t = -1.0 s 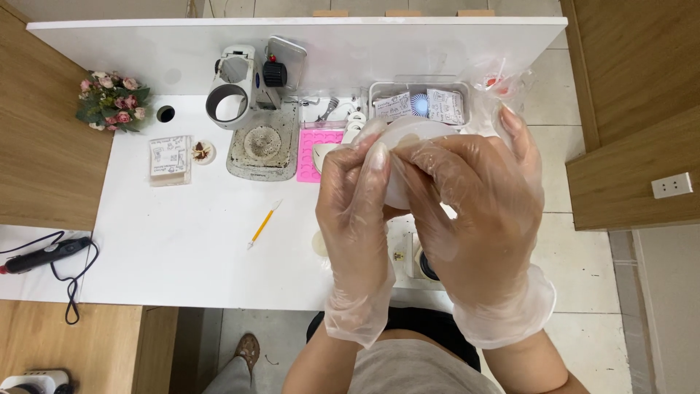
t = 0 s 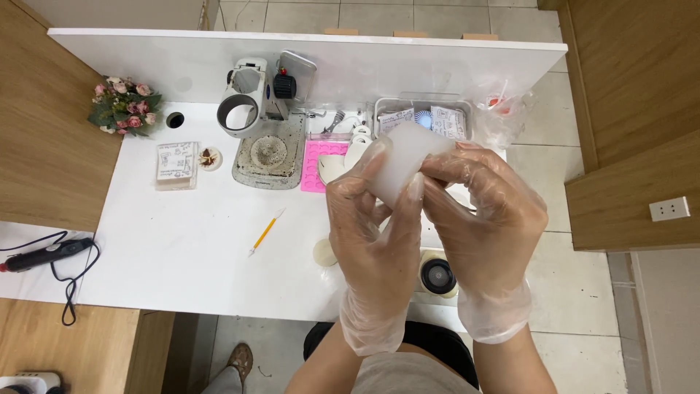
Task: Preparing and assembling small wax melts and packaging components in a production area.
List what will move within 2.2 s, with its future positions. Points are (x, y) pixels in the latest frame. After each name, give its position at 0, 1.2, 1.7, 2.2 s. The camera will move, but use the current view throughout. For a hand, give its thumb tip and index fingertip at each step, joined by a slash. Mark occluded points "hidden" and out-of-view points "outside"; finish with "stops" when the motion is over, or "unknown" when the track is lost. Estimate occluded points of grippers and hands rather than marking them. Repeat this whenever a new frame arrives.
translucent white silicone mold: (407, 162) (422, 171) (421, 169) (409, 173)
left hand: (417, 188)/(382, 158) (383, 172)/(381, 149) (382, 166)/(386, 150) (374, 175)/(372, 156)
right hand: (413, 176)/(430, 161) (411, 176)/(421, 162) (413, 171)/(421, 161) (395, 173)/(405, 166)

